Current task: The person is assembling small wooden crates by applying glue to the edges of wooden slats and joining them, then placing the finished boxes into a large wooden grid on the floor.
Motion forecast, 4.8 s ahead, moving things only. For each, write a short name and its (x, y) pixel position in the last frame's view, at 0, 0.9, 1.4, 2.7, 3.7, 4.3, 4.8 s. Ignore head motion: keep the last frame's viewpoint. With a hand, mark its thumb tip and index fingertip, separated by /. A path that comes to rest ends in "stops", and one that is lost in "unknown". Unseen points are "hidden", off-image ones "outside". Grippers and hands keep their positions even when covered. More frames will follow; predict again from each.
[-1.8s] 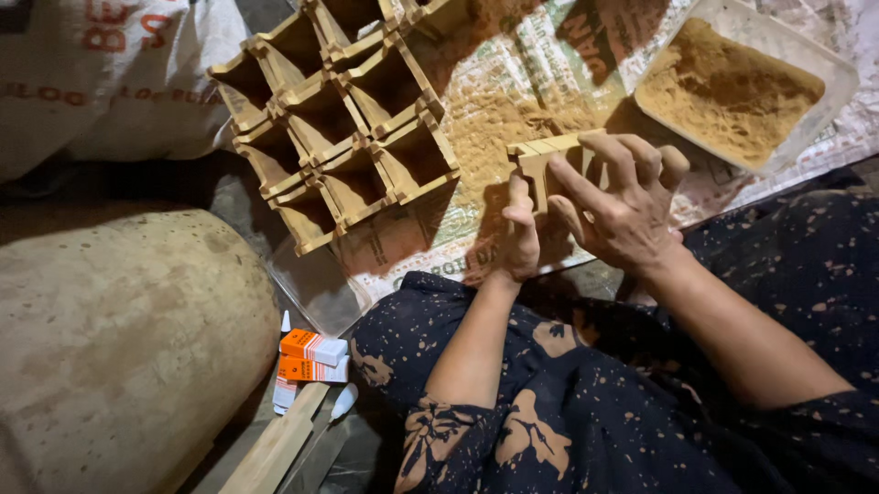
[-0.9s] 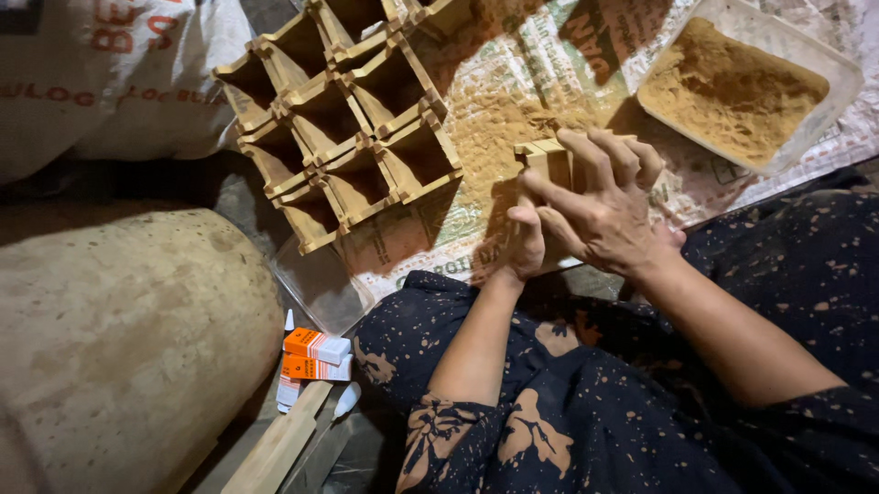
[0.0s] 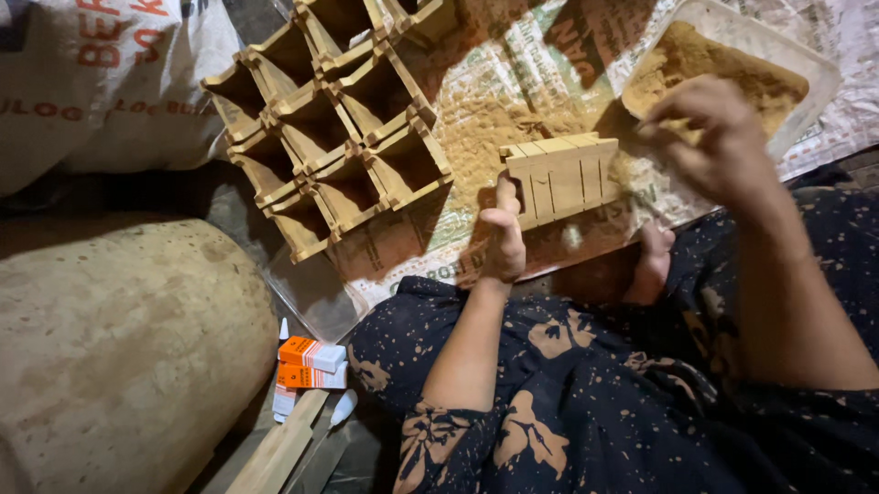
left hand: (487, 215)/(504, 169) (507, 209)/(506, 176) (496, 209)/(505, 179) (515, 210)/(511, 178) (518, 218)/(517, 178) (521, 207)/(528, 174) (520, 213)/(525, 186)
right hand: (648, 132)/(650, 132) (652, 105)/(647, 114) (659, 108)/(664, 107) (692, 118)/(692, 109) (580, 163)/(593, 140) (677, 124)/(685, 112) (584, 156)/(585, 165)

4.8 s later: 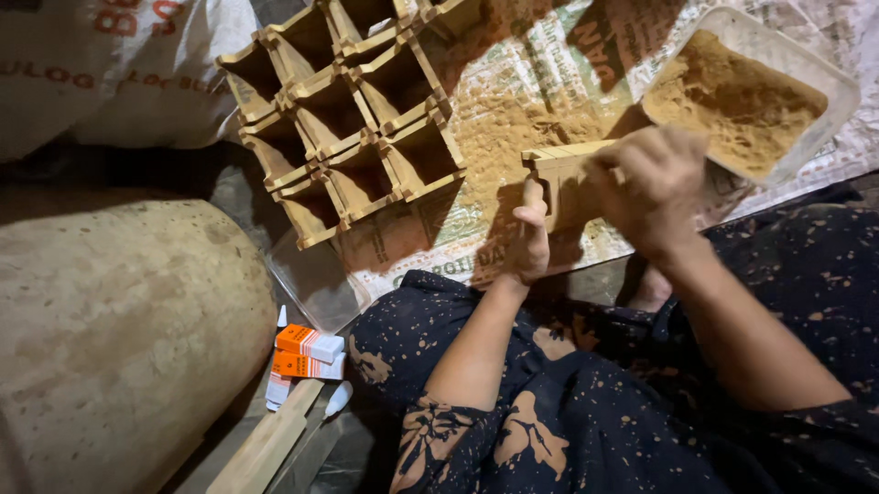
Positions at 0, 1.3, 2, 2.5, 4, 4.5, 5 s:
small slatted wooden crate: (577, 182) (572, 174) (570, 177) (547, 186) (603, 225) (608, 223) (611, 224)
small white glue bottle: hidden hidden hidden outside (610, 249) (595, 254) (592, 257)
left hand: (529, 214)/(535, 187) (521, 197)/(534, 157) (527, 199)/(537, 187) (528, 236)/(508, 197) (543, 249)/(532, 233) (553, 258)/(565, 214) (557, 258)/(578, 215)
right hand: (601, 160)/(602, 169) (552, 197)/(548, 164) (564, 196)/(551, 171) outside (613, 252)/(616, 241) (602, 259)/(605, 253) (607, 260)/(601, 258)

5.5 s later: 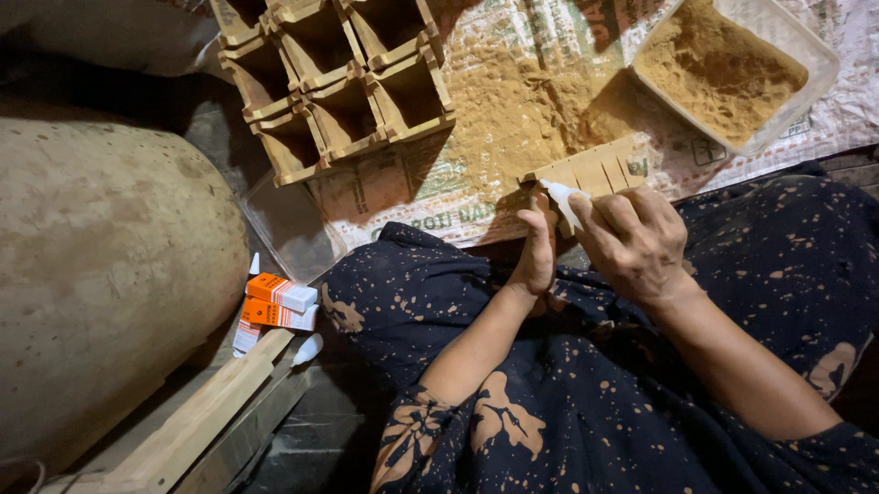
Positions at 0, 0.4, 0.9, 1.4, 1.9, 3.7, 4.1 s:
small slatted wooden crate: (591, 178) (591, 178) (591, 179) (589, 182) (582, 184) (526, 96) (528, 135)
small white glue bottle: (569, 203) (573, 201) (588, 196) (604, 190) (622, 181) hidden hidden
left hand: (534, 212)/(567, 174) (529, 210)/(561, 164) (527, 204)/(582, 172) (516, 205)/(583, 185) (514, 209)/(560, 170) (537, 157)/(526, 112) (526, 172)/(493, 128)
right hand: (584, 210)/(575, 207) (587, 207)/(579, 206) (599, 199)/(591, 202) (610, 196)/(604, 194) (624, 188)/(621, 184) unknown

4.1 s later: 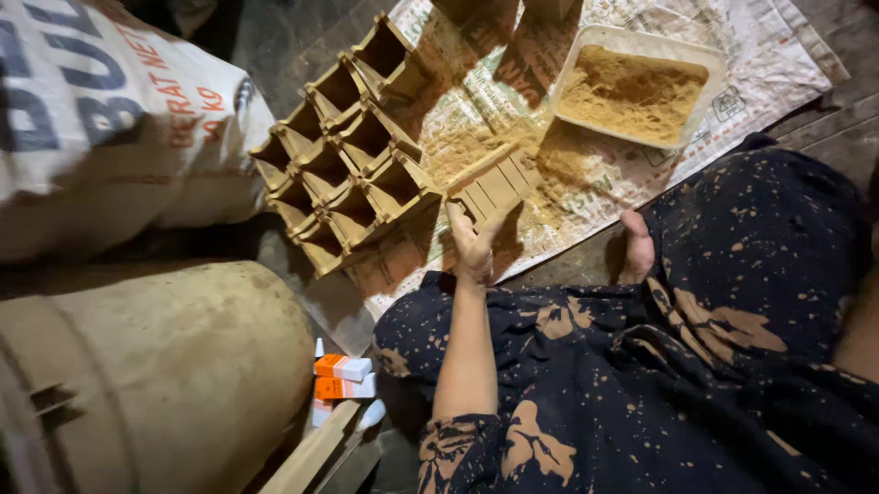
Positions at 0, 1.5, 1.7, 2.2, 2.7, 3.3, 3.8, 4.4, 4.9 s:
small slatted wooden crate: (490, 187) (503, 170) (503, 170) (506, 170) (491, 164) (492, 164) (496, 164) (478, 161) (495, 160)
left hand: (497, 215)/(462, 190) (477, 204)/(474, 178) (476, 206)/(473, 180) (481, 206)/(478, 177) (471, 196)/(463, 178) (475, 193)/(468, 175) (473, 192)/(461, 180) (450, 187)/(449, 164) (463, 197)/(465, 174)
right hand: (796, 113)/(803, 97) (523, 187)/(529, 157) (521, 177)/(527, 157) (520, 190)/(531, 159) (528, 191)/(511, 159) (621, 112)/(627, 102) (520, 147)/(530, 154) (476, 202)/(474, 174) (491, 194)/(492, 171)

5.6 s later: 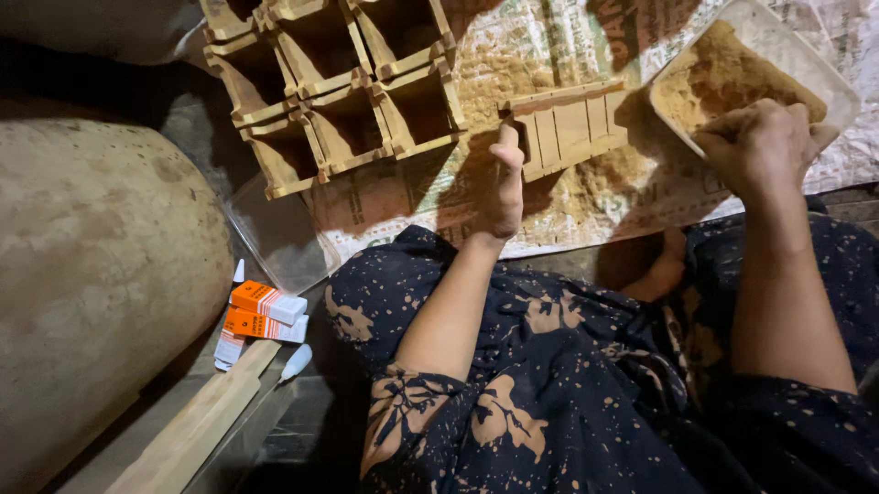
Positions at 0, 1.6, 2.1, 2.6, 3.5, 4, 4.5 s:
small slatted wooden crate: (566, 128) (562, 124) (579, 128) (576, 136) (585, 141) (583, 140) (574, 127)
left hand: (497, 139)/(516, 115) (495, 145)/(508, 146) (501, 137)/(527, 130) (516, 140)/(540, 153) (529, 151)/(548, 123) (524, 155)/(547, 124) (501, 160)/(512, 127)
right hand: (701, 128)/(710, 120) (536, 195)/(534, 172) (699, 126)/(711, 112) (627, 138)/(628, 140) (560, 178)/(588, 159) (565, 172)/(587, 159) (623, 144)/(647, 127)

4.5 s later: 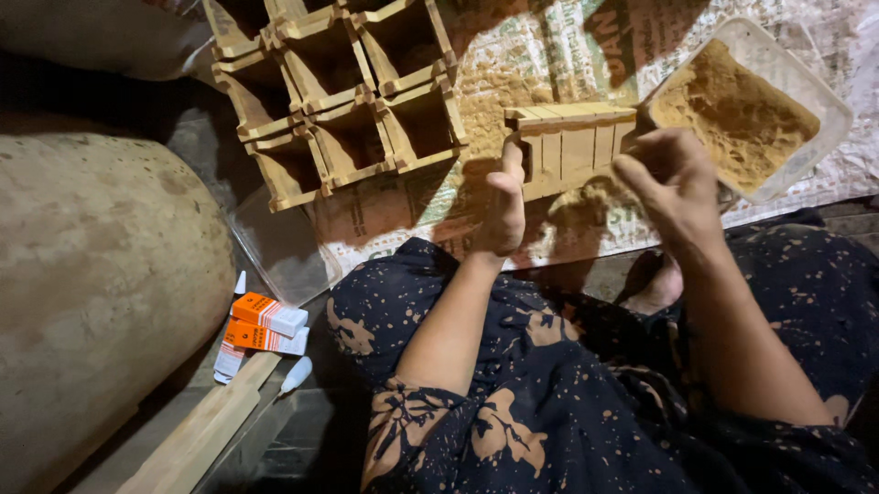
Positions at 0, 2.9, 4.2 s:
small slatted wooden crate: (571, 145) (587, 159) (570, 150)
left hand: (500, 177)/(511, 145) (520, 175)/(535, 145) (511, 165)/(521, 159)
right hand: (618, 162)/(642, 146) (555, 196)/(591, 126) (683, 145)/(686, 155)

